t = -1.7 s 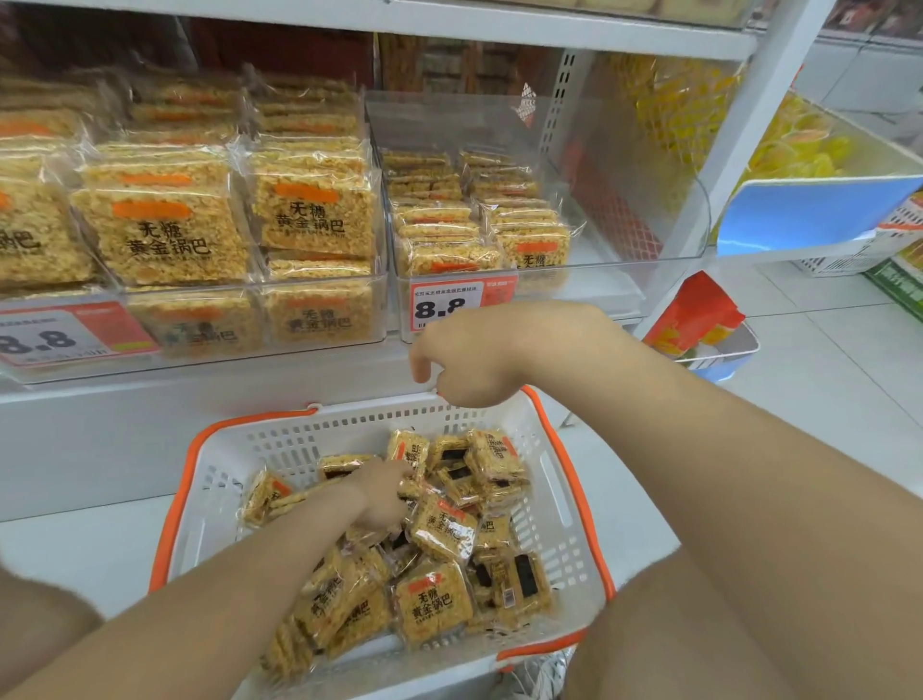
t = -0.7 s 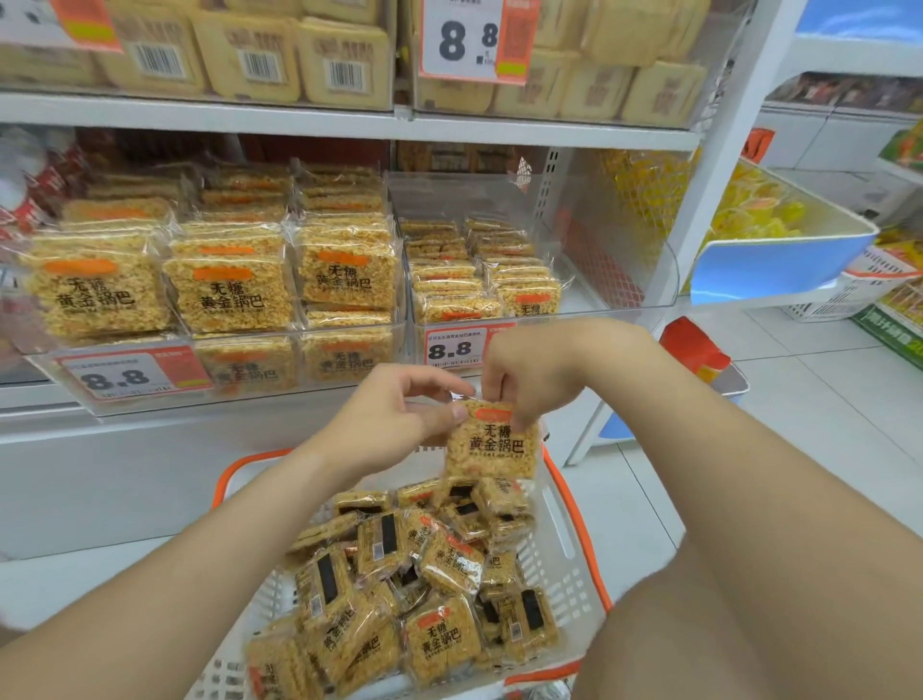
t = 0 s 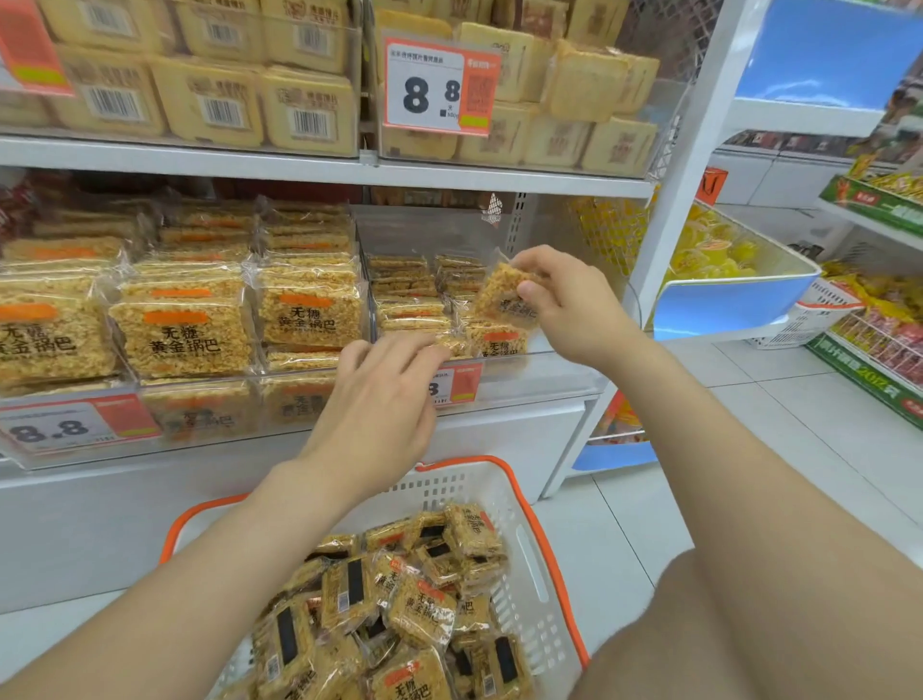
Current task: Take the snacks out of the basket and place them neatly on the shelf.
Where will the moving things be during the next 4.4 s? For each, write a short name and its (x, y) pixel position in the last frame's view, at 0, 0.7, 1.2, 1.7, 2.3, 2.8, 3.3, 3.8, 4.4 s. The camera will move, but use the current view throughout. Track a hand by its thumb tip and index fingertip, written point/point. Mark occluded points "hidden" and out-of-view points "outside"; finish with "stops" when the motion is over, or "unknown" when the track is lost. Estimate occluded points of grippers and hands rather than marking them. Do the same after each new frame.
small rice cracker packet: (505, 293) (502, 353) (508, 361) stops
small rice cracker packet: (349, 592) (349, 592) (349, 592) (349, 592) hidden hidden (456, 501) (456, 460) (469, 430)
left hand: (419, 395)/(443, 355) (422, 405)/(437, 365) (421, 400)/(438, 348) (434, 531)/(436, 542) (331, 632)/(380, 608) (359, 615)/(376, 591) (435, 497)/(451, 469) (449, 443)/(449, 432) (464, 444)/(448, 403)
right hand: (526, 284)/(512, 271) (522, 333)/(531, 308) (547, 303)/(529, 309) (473, 460)/(480, 469) (436, 483)/(442, 491) (430, 485)/(434, 484) (477, 471)/(450, 441) (468, 455)/(474, 423) (486, 438)/(483, 418)

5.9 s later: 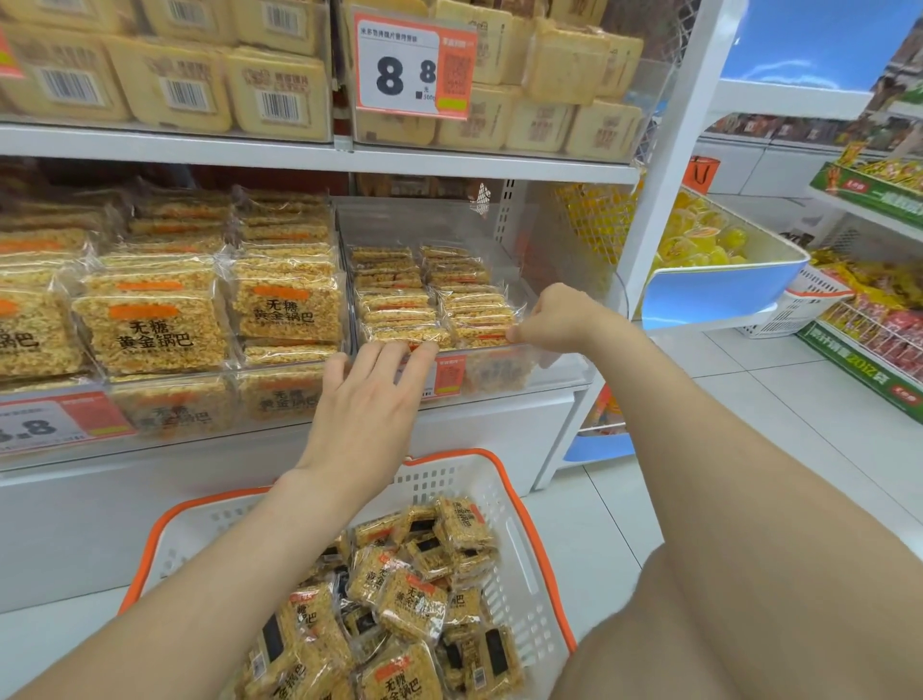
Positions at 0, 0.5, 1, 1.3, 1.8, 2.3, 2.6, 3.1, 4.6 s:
small rice cracker packet: (270, 645) (270, 645) hidden hidden hidden hidden (347, 615) (451, 501) (523, 244)
left hand: (371, 416)/(418, 348) (366, 418)/(408, 350) (413, 411)/(431, 400) (421, 471)/(427, 466) (354, 610)/(377, 602) (310, 672)/(317, 642) (332, 588)/(363, 583) (398, 507)/(417, 486) (486, 295)/(463, 295)
right hand: (514, 332)/(536, 343) (505, 324)/(520, 325) (442, 273)/(454, 284) (455, 405)/(468, 425) (449, 479)/(458, 478) (397, 478)/(404, 484) (427, 462)/(431, 472) (467, 506)/(443, 441) (544, 259)/(554, 239)

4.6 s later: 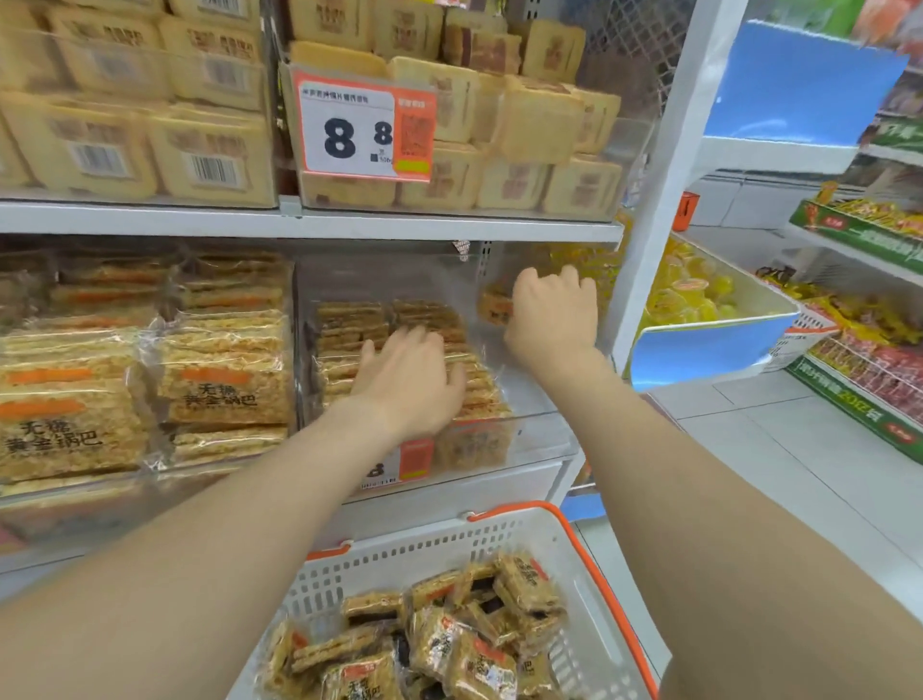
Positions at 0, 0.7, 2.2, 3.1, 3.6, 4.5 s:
small rice cracker packet: (498, 306) (471, 315) (478, 334) (478, 334) (478, 334) hidden
small rice cracker packet: (528, 583) (528, 583) (528, 583) (493, 608) (430, 552) (459, 368)
left hand: (458, 363)/(434, 359) (453, 357)/(413, 336) (458, 578)/(435, 568) (415, 546)/(428, 548) (399, 505)/(371, 531) (438, 344)/(426, 330)
right hand: (522, 320)/(532, 298) (500, 302)/(489, 292) (528, 561)/(538, 575) (476, 638)/(473, 564) (473, 596)/(430, 525) (463, 340)/(452, 331)

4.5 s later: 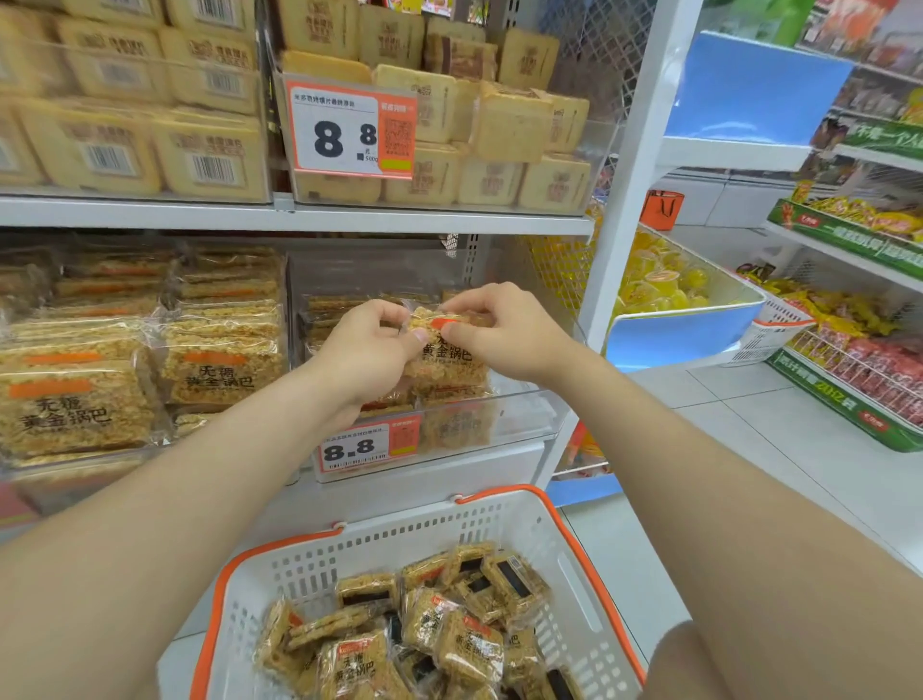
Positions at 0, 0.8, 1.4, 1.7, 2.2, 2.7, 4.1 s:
small rice cracker packet: (444, 354) (481, 303) (463, 296) (466, 306) (465, 314) (468, 310) (453, 302)
left hand: (424, 330)/(412, 318) (431, 344)/(411, 340) (443, 355)/(414, 330) (444, 345)/(409, 319) (442, 349)/(412, 328) (442, 348)/(423, 318) (427, 347)/(409, 332)
right hand: (447, 325)/(437, 318) (505, 309)/(508, 280) (490, 288)/(488, 275) (495, 312)/(478, 281) (494, 320)/(465, 292) (485, 318)/(485, 315) (453, 298)/(461, 293)

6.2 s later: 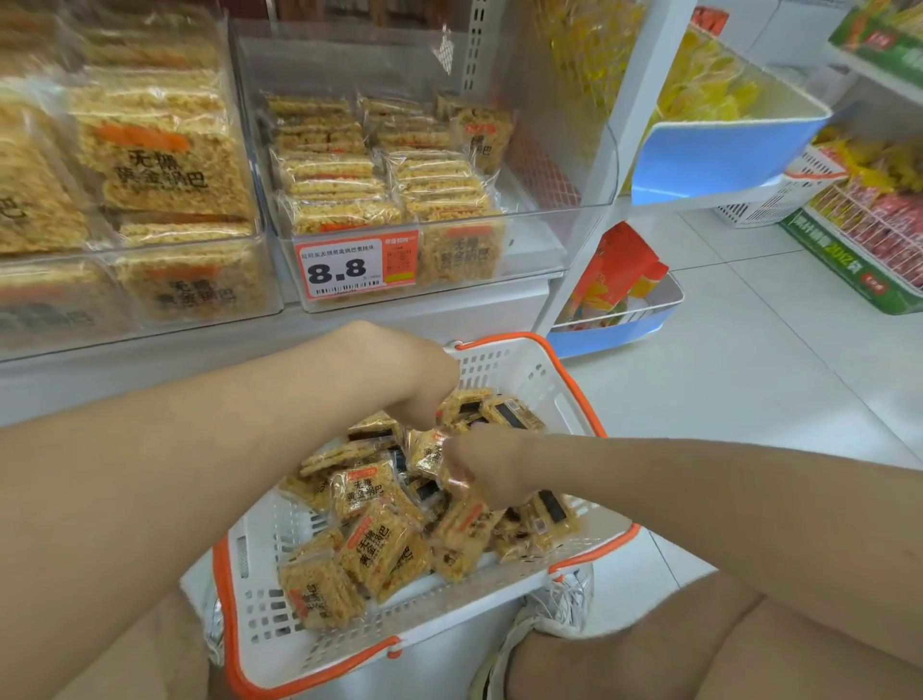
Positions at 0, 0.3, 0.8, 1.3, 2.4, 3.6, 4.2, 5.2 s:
small rice cracker packet: hidden (451, 403) (481, 258) (518, 82) (473, 127) (490, 137) stops
small rice cracker packet: (512, 416) (512, 416) (512, 416) (512, 416) (512, 416) (512, 416) (501, 408) (443, 402)
left hand: (424, 412)/(413, 399) (431, 416)/(412, 376) (466, 229)/(468, 205) (424, 112)/(427, 110) (461, 152)/(409, 120) (483, 163)/(467, 170) (420, 383)/(410, 384) (403, 421)/(420, 362)
right hand: (487, 485)/(462, 471) (467, 373)/(457, 384) (511, 218)/(478, 232) (540, 73)/(542, 55) (512, 138)/(486, 118) (531, 240)/(526, 264) (528, 450)/(513, 447) (468, 396)/(463, 386)

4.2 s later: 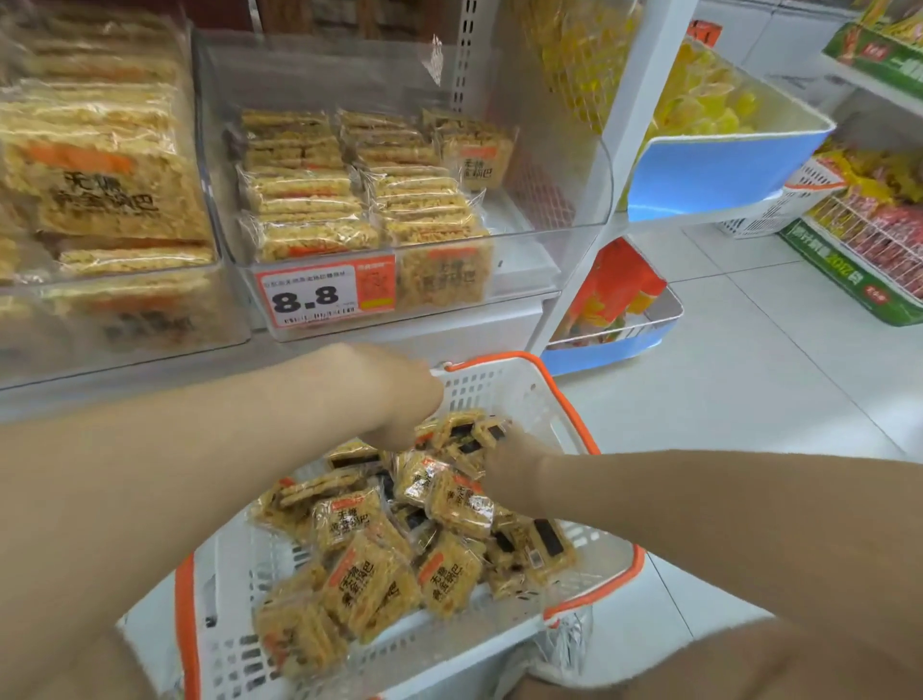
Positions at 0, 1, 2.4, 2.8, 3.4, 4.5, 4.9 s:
small rice cracker packet: (493, 434) (428, 436) (462, 184) (488, 134) (468, 159) (482, 168) (482, 168)
left hand: (402, 417)/(393, 417) (380, 464)/(402, 394) (441, 142)/(430, 120) (430, 179)/(412, 167) (438, 189)/(403, 159) (484, 273)/(450, 281) (402, 429)/(383, 425)
right hand: (521, 482)/(505, 478) (454, 431)/(448, 419) (482, 137)/(475, 133) (528, 125)/(522, 95) (513, 147)/(493, 135) (504, 295)/(503, 311) (513, 432)/(506, 435)

